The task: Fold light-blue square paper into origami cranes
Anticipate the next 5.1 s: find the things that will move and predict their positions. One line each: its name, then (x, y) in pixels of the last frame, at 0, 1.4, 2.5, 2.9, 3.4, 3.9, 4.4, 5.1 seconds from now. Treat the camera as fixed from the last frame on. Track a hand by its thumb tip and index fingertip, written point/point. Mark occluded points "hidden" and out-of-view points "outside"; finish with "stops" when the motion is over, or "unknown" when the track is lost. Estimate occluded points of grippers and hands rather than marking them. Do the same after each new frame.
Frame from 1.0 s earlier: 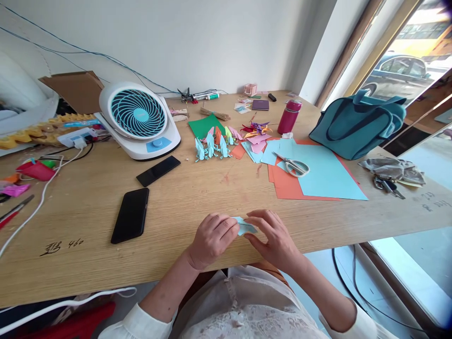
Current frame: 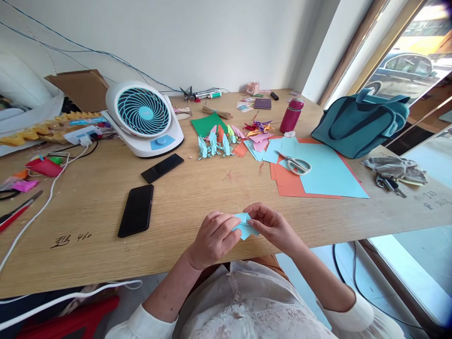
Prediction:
light-blue folded origami paper: (244, 226) (238, 209) (227, 219) (228, 218) (225, 218) (227, 220) (229, 225) (232, 229)
left hand: (238, 231)/(240, 234) (245, 220)/(240, 224) (238, 228)/(227, 226) (238, 223)/(228, 227) (233, 219)/(221, 226) (233, 220)/(223, 227) (237, 227)/(226, 234) (241, 234)/(230, 240)
right hand: (249, 221)/(247, 216) (244, 212)/(249, 221) (237, 239)/(242, 240) (234, 237)/(245, 243) (235, 240)/(246, 244) (235, 243)/(248, 248) (234, 243)/(250, 248) (233, 241)/(245, 249)

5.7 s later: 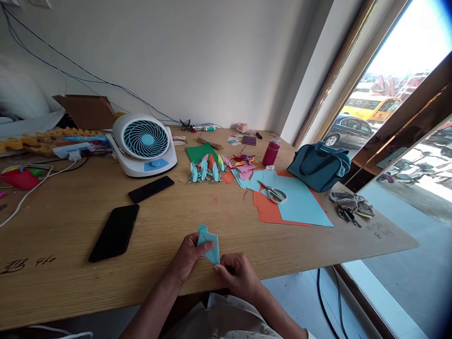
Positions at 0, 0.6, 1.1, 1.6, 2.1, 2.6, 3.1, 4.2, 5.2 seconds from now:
light-blue folded origami paper: (209, 245) (214, 235) (222, 246) (220, 248) (217, 251) stops
left hand: (216, 242)/(208, 250) (221, 239)/(213, 241) (229, 251)/(223, 240) (224, 253)/(221, 241) (218, 248)/(219, 241) (217, 246)/(218, 237) (216, 246)/(217, 237) (215, 243)/(214, 234) (209, 258)/(216, 256)
right hand: (215, 266)/(231, 276) (228, 253)/(229, 263) (232, 249)/(227, 246) (229, 250)/(226, 247) (227, 255)/(222, 248) (226, 254)/(222, 248) (227, 254)/(222, 248) (230, 256)/(221, 255) (225, 255)/(218, 254)

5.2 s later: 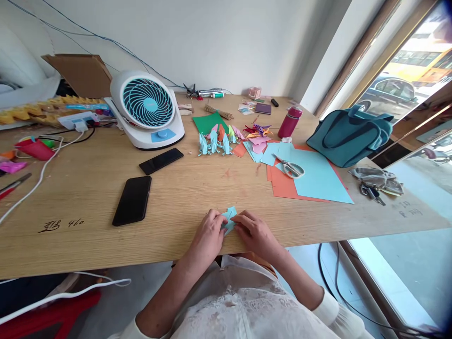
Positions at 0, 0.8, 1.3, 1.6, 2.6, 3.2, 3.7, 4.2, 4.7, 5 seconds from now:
light-blue folded origami paper: (229, 220) (227, 227) (226, 230) (226, 230) (236, 222) (245, 223) (246, 221) (240, 221) stops
left hand: (222, 226)/(228, 225) (220, 234)/(228, 228) (224, 243)/(227, 227) (226, 244)/(229, 232) (227, 234)/(228, 234) (239, 235)/(243, 231) (245, 227)/(243, 227) (239, 223)/(244, 221) (236, 223)/(248, 213) (243, 218)/(247, 213)
right hand: (238, 225)/(230, 223) (235, 226)/(227, 224) (235, 228)/(228, 228) (238, 229)/(232, 230) (251, 232)/(249, 232) (255, 229)/(257, 228) (260, 218)/(254, 216) (253, 216)/(249, 212) (251, 210)/(246, 208) (249, 210)/(245, 207)

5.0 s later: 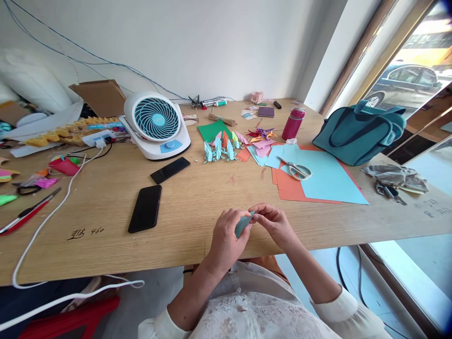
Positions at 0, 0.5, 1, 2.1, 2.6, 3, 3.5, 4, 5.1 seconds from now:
light-blue folded origami paper: (242, 225) (241, 224) (239, 225) (237, 224) (235, 223) (238, 227) (238, 236) (242, 228) (236, 240)
left hand: (248, 223)/(252, 218) (246, 220)/(252, 216) (245, 218)/(250, 217) (244, 217)/(247, 219) (244, 216)/(245, 217) (245, 218)/(247, 215) (243, 218)/(245, 219) (246, 228)/(246, 220) (241, 231)/(245, 229)
right hand: (254, 215)/(250, 212) (252, 214)/(249, 211) (252, 213)/(250, 212) (250, 214)/(248, 215) (250, 213)/(249, 212) (249, 212)/(249, 215) (248, 216)/(248, 217) (249, 216)/(246, 220) (245, 225)/(239, 226)

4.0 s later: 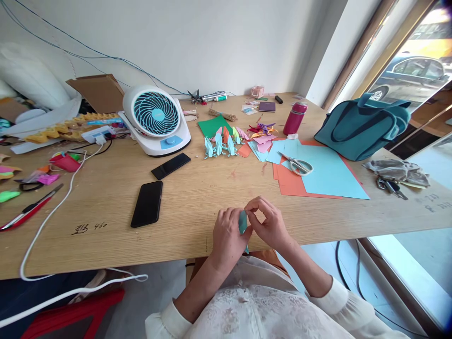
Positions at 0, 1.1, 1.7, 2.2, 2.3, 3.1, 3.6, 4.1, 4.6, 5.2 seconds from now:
light-blue folded origami paper: (243, 223) (237, 235) (237, 230) (234, 230) (234, 231) (232, 238) (232, 239) (235, 234) (239, 228) (244, 236)
left hand: (247, 223)/(247, 216) (242, 226)/(245, 225) (239, 218)/(243, 218) (232, 220)/(241, 220) (232, 220)/(241, 220) (229, 228)/(238, 233) (233, 229)/(239, 231) (235, 227)/(235, 226) (240, 221)/(240, 224) (241, 229)/(241, 232)
right hand: (250, 212)/(247, 215) (245, 220)/(239, 221) (245, 217)/(239, 218) (243, 227)/(238, 227) (243, 229)/(237, 228) (243, 231)/(238, 234) (246, 229)/(239, 232) (254, 223)/(249, 223) (250, 224)/(249, 228) (248, 229)/(245, 232)

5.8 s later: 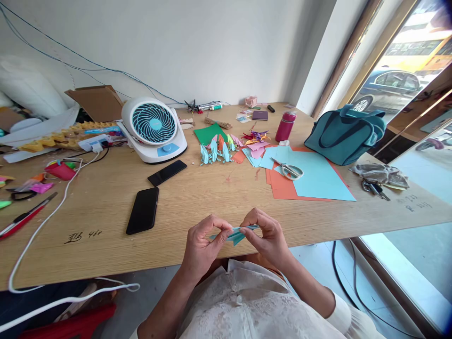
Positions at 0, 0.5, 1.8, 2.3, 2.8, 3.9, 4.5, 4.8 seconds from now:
light-blue folded origami paper: (236, 235) (234, 234) (235, 232) (232, 238) (232, 231) (236, 213) (238, 229) (237, 235)
left hand: (230, 228)/(229, 230) (232, 228)/(231, 232) (240, 227)/(239, 232) (237, 227)/(232, 234) (231, 221)/(228, 227) (237, 204)/(234, 211) (246, 218)/(239, 223) (247, 224)/(238, 228)
right hand: (241, 228)/(243, 233) (241, 229)/(243, 234) (243, 231)/(245, 237) (238, 234)/(240, 238) (241, 232)/(241, 238) (246, 226)/(252, 236) (243, 222)/(248, 229) (236, 228)/(242, 231)

